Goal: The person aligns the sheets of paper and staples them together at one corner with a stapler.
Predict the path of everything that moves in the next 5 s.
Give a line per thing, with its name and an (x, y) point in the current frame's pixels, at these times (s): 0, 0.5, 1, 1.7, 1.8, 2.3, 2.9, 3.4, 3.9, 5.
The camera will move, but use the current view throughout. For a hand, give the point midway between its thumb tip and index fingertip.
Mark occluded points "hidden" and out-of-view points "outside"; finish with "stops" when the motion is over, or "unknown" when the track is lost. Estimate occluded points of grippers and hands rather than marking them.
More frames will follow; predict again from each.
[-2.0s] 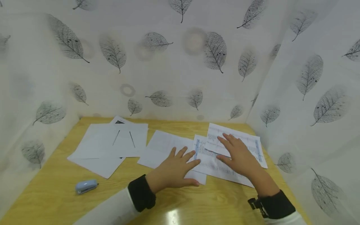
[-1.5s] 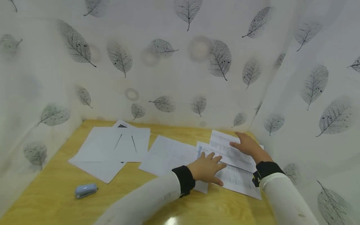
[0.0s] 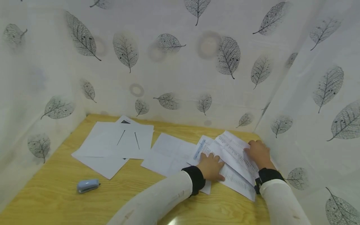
sheet with printed table: (239, 157) (238, 146) (218, 135) (186, 159) (183, 165) (172, 184) (168, 194) (168, 197) (169, 197) (167, 193)
left hand: (224, 172) (226, 151) (199, 123) (164, 145) (160, 151) (151, 175) (147, 181) (149, 181) (151, 187) (184, 181)
right hand: (248, 148) (255, 138) (240, 135) (211, 156) (207, 162) (193, 185) (188, 193) (188, 195) (189, 192) (212, 160)

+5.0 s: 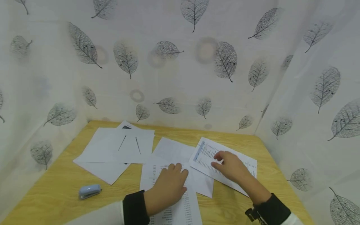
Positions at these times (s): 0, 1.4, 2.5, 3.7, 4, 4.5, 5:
sheet with printed table: (224, 166) (224, 165) (230, 154) (197, 144) (185, 154) (172, 181) (168, 195)
left hand: (185, 184) (224, 183) (221, 165) (173, 141) (160, 155) (147, 186) (143, 204)
right hand: (213, 162) (232, 150) (247, 150) (221, 151) (211, 161) (199, 185) (195, 199)

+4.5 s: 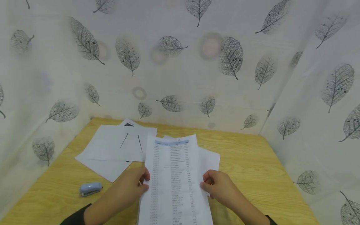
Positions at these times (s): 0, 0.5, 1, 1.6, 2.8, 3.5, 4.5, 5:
sheet with printed table: (174, 181) (170, 195) (170, 196) (170, 195) stops
blank white sheet: (205, 161) (205, 161) (205, 161) (205, 161) (205, 161) (197, 164) (202, 166) (212, 136)
left hand: (148, 185) (144, 204) (146, 212) (146, 209) (172, 142) (175, 140) (182, 132) (177, 129)
right hand: (202, 185) (198, 199) (197, 202) (197, 202) (213, 151) (210, 154) (208, 141) (225, 131)

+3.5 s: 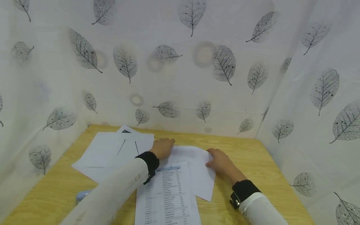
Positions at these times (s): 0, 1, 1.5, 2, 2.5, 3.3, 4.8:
blank white sheet: (189, 162) (191, 162) (202, 136) (200, 125) (196, 125) (166, 169) (161, 202)
left hand: (172, 145) (178, 137) (173, 133) (181, 123) (174, 120) (141, 167) (138, 208)
right hand: (207, 158) (204, 145) (220, 135) (219, 132) (220, 131) (197, 162) (188, 197)

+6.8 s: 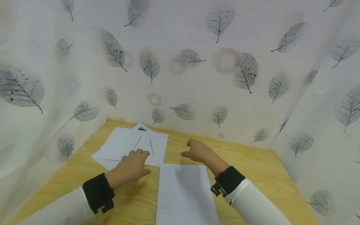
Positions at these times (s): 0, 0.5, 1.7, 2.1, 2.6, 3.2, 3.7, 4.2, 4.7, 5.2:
sheet with two arrows: (134, 146) (134, 146) (137, 137) (148, 131) (164, 134) (178, 137) (183, 140) (186, 155) (189, 178) (190, 194)
left hand: (149, 164) (137, 160) (136, 148) (143, 141) (156, 141) (162, 139) (155, 124) (162, 141) (165, 165) (167, 186)
right hand: (184, 150) (164, 138) (159, 134) (168, 129) (186, 131) (194, 143) (200, 141) (206, 149) (212, 171) (212, 188)

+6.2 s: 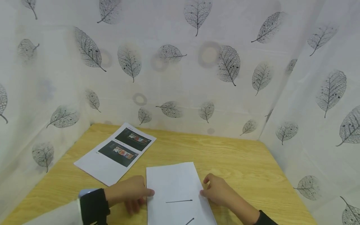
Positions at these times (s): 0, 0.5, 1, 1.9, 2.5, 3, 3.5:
left hand: (148, 198) (153, 193) (150, 189) (118, 140) unknown
right hand: (202, 189) (201, 192) (199, 189) (154, 146) (145, 149) (140, 149) (135, 154)

